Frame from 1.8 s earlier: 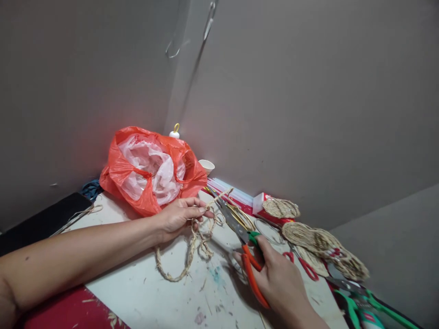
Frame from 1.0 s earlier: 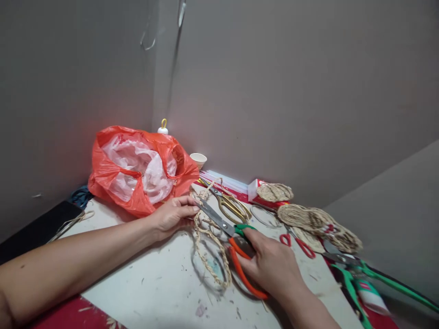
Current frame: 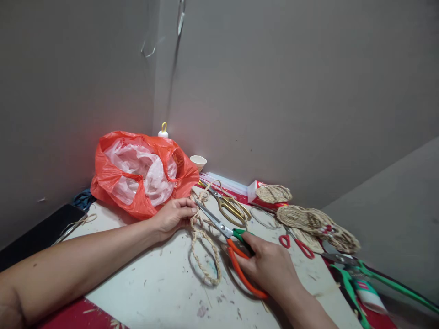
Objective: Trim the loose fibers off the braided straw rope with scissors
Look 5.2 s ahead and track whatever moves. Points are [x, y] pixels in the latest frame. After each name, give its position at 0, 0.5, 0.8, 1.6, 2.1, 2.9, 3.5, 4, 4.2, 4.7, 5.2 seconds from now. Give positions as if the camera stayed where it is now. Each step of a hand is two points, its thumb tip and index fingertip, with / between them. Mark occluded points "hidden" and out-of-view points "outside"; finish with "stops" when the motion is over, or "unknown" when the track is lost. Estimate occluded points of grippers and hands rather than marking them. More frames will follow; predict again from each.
orange and green handled scissors: [229, 234] [234, 231] [231, 234] [231, 232] [239, 227] [237, 225] [233, 225] [233, 225] stops
braided straw rope: [195, 231] [193, 229] [195, 230] [196, 232] [194, 239] [184, 233] [187, 235] stops
left hand: [201, 212]/[196, 210] [201, 210]/[196, 208] [201, 211]/[198, 207] [202, 215]/[200, 210] [202, 215]/[198, 212] [192, 202]/[189, 205] [195, 205]/[199, 199] [194, 207]/[195, 203] [195, 207]/[193, 206] [195, 208]/[195, 204] [195, 207]/[199, 201]
right hand: [230, 246]/[241, 248] [231, 246]/[238, 241] [229, 248]/[239, 240] [230, 244]/[242, 247] [232, 238]/[243, 242] [233, 239]/[240, 232] [232, 238]/[241, 230] [230, 238]/[241, 235] [232, 237]/[240, 234] [229, 239]/[237, 241] [230, 239]/[239, 243]

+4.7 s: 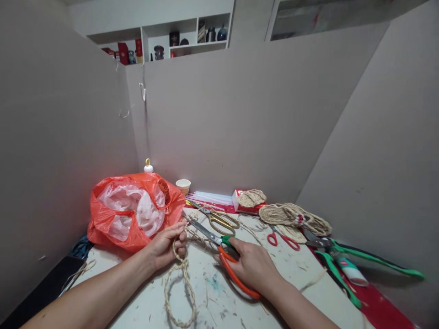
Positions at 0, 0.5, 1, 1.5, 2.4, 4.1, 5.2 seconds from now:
orange and green handled scissors: [220, 242] [219, 241] [239, 226] [256, 219] [336, 210] [230, 243] [227, 242]
braided straw rope: [182, 261] [181, 260] [194, 270] [208, 257] [207, 243] [180, 264] [186, 255]
left hand: [184, 230]/[184, 227] [184, 230]/[187, 223] [200, 246]/[203, 245] [207, 254]/[207, 263] unknown
right hand: [220, 253]/[230, 254] [221, 253]/[231, 255] [219, 241]/[225, 240] [231, 233]/[240, 230] [289, 207]/[301, 214] [224, 256]/[233, 249] [229, 252]/[238, 252]

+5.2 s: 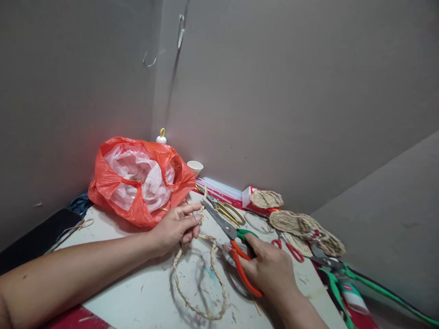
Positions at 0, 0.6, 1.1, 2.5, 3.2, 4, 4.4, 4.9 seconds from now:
orange and green handled scissors: [234, 235] [259, 229] [276, 239] [259, 234] [233, 232] [231, 236] stops
braided straw rope: [191, 239] [201, 246] [215, 262] [189, 265] [186, 251] [184, 248] stops
left hand: [204, 216]/[205, 206] [214, 234]/[211, 231] [223, 258]/[220, 267] [219, 244]/[221, 245] [204, 215]/[204, 215] [203, 215]/[202, 213] [203, 214]/[203, 213] [202, 213]/[203, 209]
right hand: [234, 245]/[243, 246] [240, 234]/[245, 236] [239, 241]/[249, 240] [232, 242]/[237, 239] [230, 244]/[241, 240] [229, 247]/[238, 246] [231, 246]/[239, 246] [229, 246]/[241, 249]

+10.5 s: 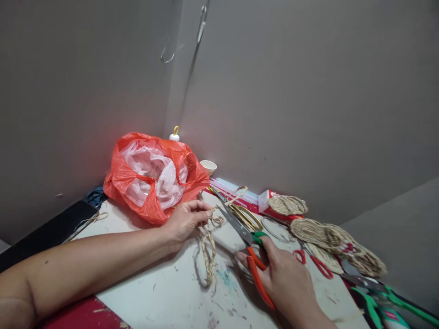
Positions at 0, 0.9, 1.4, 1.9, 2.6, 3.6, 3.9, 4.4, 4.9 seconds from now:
orange and green handled scissors: [249, 240] [243, 241] [266, 238] [315, 235] [285, 234] [287, 238] [289, 246] [381, 251] outside
braided straw rope: [206, 234] [207, 235] [210, 238] [216, 265] [219, 273] [215, 256] [229, 274] [246, 257] [277, 271]
left hand: [216, 215]/[212, 213] [214, 217]/[211, 215] [220, 215]/[214, 215] [238, 249]/[230, 251] [244, 257]/[240, 260] [234, 234]/[229, 232] [244, 266]/[239, 263] [248, 266]/[235, 280] [224, 272]/[228, 254]
right hand: [247, 252]/[257, 247] [245, 252]/[259, 254] [250, 244]/[259, 253] [274, 240]/[277, 238] [258, 241]/[260, 244] [259, 245]/[263, 242] [251, 252]/[253, 249] [308, 238]/[315, 237] [372, 234]/[384, 241]

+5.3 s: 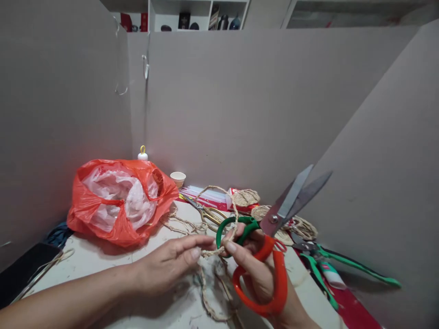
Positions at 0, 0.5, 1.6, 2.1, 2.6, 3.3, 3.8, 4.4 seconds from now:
orange and green handled scissors: [269, 226] [254, 227] [217, 241] [216, 241] [215, 241] [218, 238] [216, 238] [229, 234]
braided straw rope: [207, 254] [202, 257] [169, 253] [169, 252] [168, 254] [165, 255] [166, 258] [169, 265]
left hand: [201, 251]/[216, 242] [206, 261]/[205, 270] [183, 226]/[184, 226] [183, 227]/[183, 224] [181, 225]/[179, 223] [178, 221]/[181, 217] [180, 222]/[181, 220] [185, 231]/[189, 225]
right hand: [229, 242]/[231, 238] [224, 234]/[232, 233] [219, 252]/[228, 249] [213, 251]/[227, 247] [213, 249]/[231, 253] [216, 250]/[224, 245] [214, 248]/[227, 246] [214, 242]/[226, 248]

